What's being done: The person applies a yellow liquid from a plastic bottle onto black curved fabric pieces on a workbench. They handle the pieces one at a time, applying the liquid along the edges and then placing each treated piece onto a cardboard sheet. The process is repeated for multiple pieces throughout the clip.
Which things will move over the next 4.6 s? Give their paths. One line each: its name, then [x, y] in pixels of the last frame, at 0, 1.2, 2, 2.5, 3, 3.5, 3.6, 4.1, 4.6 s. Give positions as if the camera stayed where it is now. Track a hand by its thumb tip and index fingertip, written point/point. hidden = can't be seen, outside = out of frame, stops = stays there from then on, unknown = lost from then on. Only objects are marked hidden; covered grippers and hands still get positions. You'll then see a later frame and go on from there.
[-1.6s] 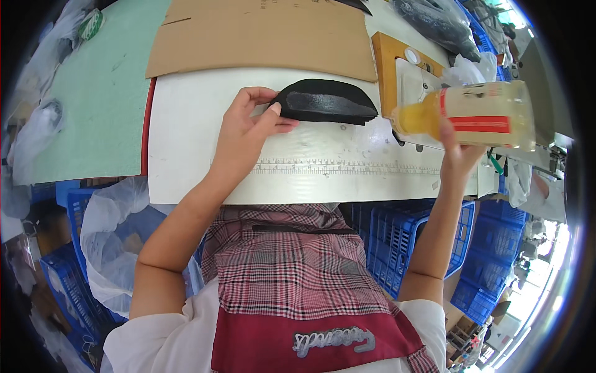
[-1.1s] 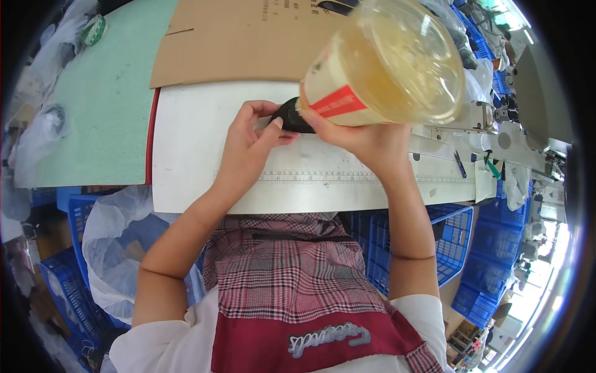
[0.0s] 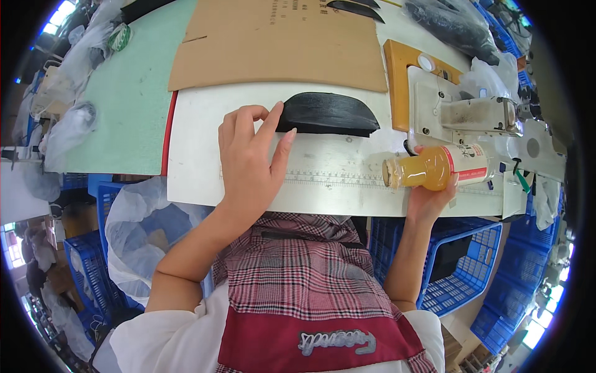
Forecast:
plastic bottle of yellow liquid: [440, 167] [439, 174] [438, 173] [438, 174] [436, 173] [435, 172] [436, 173] [436, 174] [447, 154]
black curved fabric piece: [329, 111] [327, 109] [399, 7] [377, 26] [359, 25] stops
left hand: [286, 134]/[279, 108] [278, 112]/[273, 109] outside/[383, 1] [357, 9]/[364, 15] [329, 14]/[322, 21] [322, 17]/[312, 17] [323, 16]/[314, 17] [317, 9]/[313, 13] [268, 100]/[276, 95]
right hand: [459, 175]/[438, 145] [451, 186]/[428, 151] [448, 186]/[426, 152] [447, 192]/[428, 155] [448, 189]/[429, 153] [445, 188]/[428, 154] [445, 188]/[428, 154] [446, 190]/[429, 155] [460, 169]/[434, 129]

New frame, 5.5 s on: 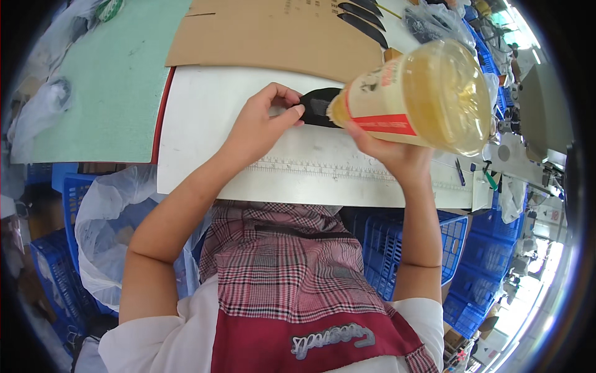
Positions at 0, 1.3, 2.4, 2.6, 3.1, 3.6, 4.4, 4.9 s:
plastic bottle of yellow liquid: [410, 101] [459, 141] [455, 168] [431, 168] stops
black curved fabric piece: [319, 105] [319, 105] [319, 105] [319, 105] [319, 105] [361, 115] [405, 33] [348, 41]
left hand: [299, 109]/[296, 104] [294, 106]/[293, 102] [311, 115]/[307, 100] [319, 129]/[313, 101] [316, 125]/[318, 108] [335, 109]/[326, 109] [401, 13]/[405, 22] [333, 18]/[334, 26]
right hand: [346, 128]/[370, 91] [435, 140]/[448, 132] [468, 175]/[456, 150] [450, 176]/[432, 150] [446, 181]/[429, 152] [443, 181]/[423, 152] [441, 183]/[419, 153] [441, 184]/[419, 155]

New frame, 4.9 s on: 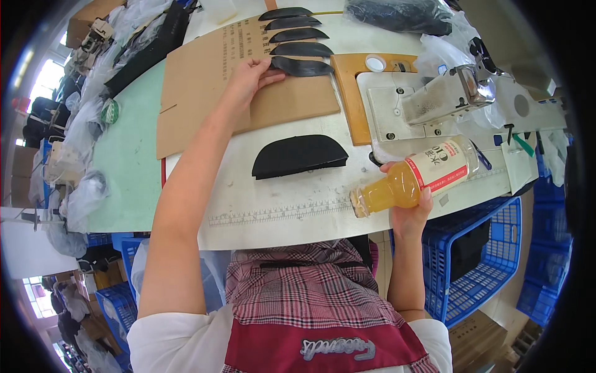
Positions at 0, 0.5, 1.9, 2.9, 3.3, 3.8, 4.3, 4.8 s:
plastic bottle of yellow liquid: [417, 175] [417, 176] [418, 162] [262, 132] [397, 128] [256, 114] [410, 130] [415, 163]
left hand: [268, 58]/[277, 62] [264, 60]/[264, 66] [238, 179]/[241, 163] [255, 170]/[256, 162] [254, 171]/[257, 163] [255, 172]/[257, 164] [253, 171]/[256, 163] [239, 180]/[236, 158]
right hand: [430, 189]/[405, 159] [428, 191]/[405, 157] [443, 172]/[410, 132] [245, 191]/[243, 152] [361, 162]/[379, 122] [234, 173]/[244, 135] [366, 164]/[388, 128] [434, 163]/[407, 137]

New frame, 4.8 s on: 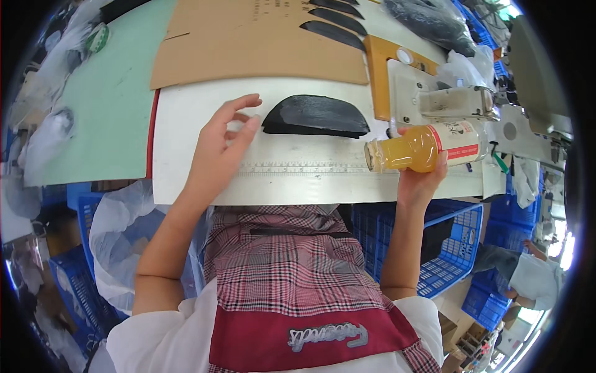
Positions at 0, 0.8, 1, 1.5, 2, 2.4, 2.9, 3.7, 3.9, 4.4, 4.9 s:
plastic bottle of yellow liquid: [428, 147] [415, 155] [416, 156] [416, 157] [416, 158] [418, 158] [416, 159] [411, 162] [405, 155] [411, 155] [411, 156]
black curved fabric piece: [316, 114] [316, 114] [316, 114] [316, 114] [316, 113] [345, 112] [427, 39] [332, 52] stops
left hand: [261, 125]/[258, 101] [273, 128]/[271, 110] [280, 116]/[278, 99] [292, 110]/[291, 99] [264, 102]/[270, 107] [315, 100]/[311, 101] [405, 8]/[411, 22] [295, 32]/[302, 41] [288, 36]/[287, 47] [312, 163]/[343, 98] [304, 141]/[315, 102]
right hand: [447, 151]/[423, 125] [436, 165]/[410, 135] [436, 166]/[411, 135] [435, 167]/[408, 136] [435, 169]/[407, 137] [434, 169]/[407, 137] [432, 169]/[403, 138] [422, 173]/[397, 145] [416, 166]/[391, 141] [423, 160]/[394, 137] [430, 165]/[400, 137]

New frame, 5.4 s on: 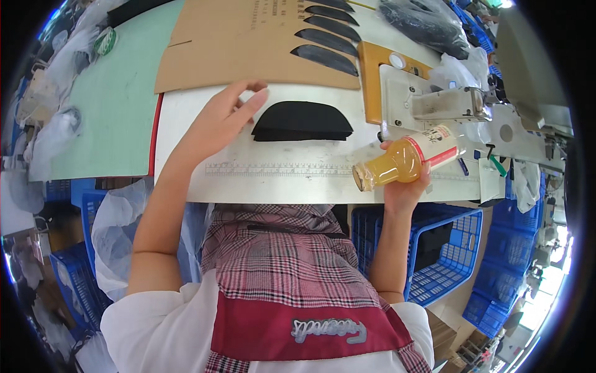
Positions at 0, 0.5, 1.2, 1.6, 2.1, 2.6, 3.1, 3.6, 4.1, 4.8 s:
plastic bottle of yellow liquid: [412, 158] [385, 87] [332, 88] [447, 116] [328, 60] [410, 104] [418, 106] [440, 156] [415, 158] hidden
left hand: [271, 104]/[269, 92] [269, 124]/[267, 123] [274, 125]/[273, 123] [267, 124]/[267, 122] [272, 127]/[271, 125] [270, 127]/[270, 124] [268, 125]/[269, 123] [260, 124]/[263, 114] [277, 139]/[267, 115] [274, 133]/[273, 118]
right hand: [431, 165]/[403, 137] [348, 108]/[365, 85] [286, 137]/[298, 100] [412, 126]/[432, 111] [282, 108]/[302, 73] [361, 132]/[388, 95] [380, 132]/[412, 99] [453, 159]/[434, 135] [434, 166]/[413, 140] unknown

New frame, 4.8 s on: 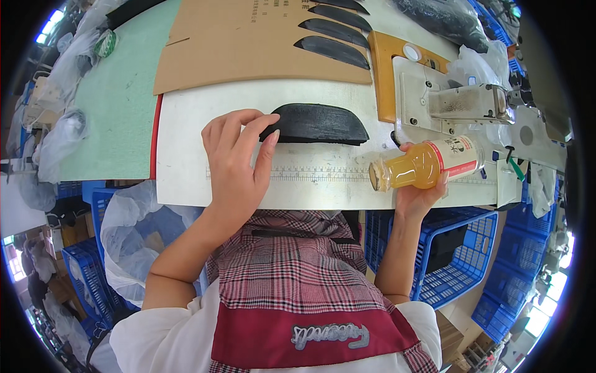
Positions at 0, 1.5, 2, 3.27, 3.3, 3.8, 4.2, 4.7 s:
black curved fabric piece: [317, 122] [317, 122] [320, 121] [427, 53] [423, 51] [335, 69] stops
left hand: [273, 136]/[273, 119] [270, 119]/[265, 119] [266, 118]/[260, 118] [399, 18]/[413, 32] [388, 18]/[401, 31] [300, 50]/[301, 60] [290, 64]/[278, 60] [282, 75]/[270, 37]

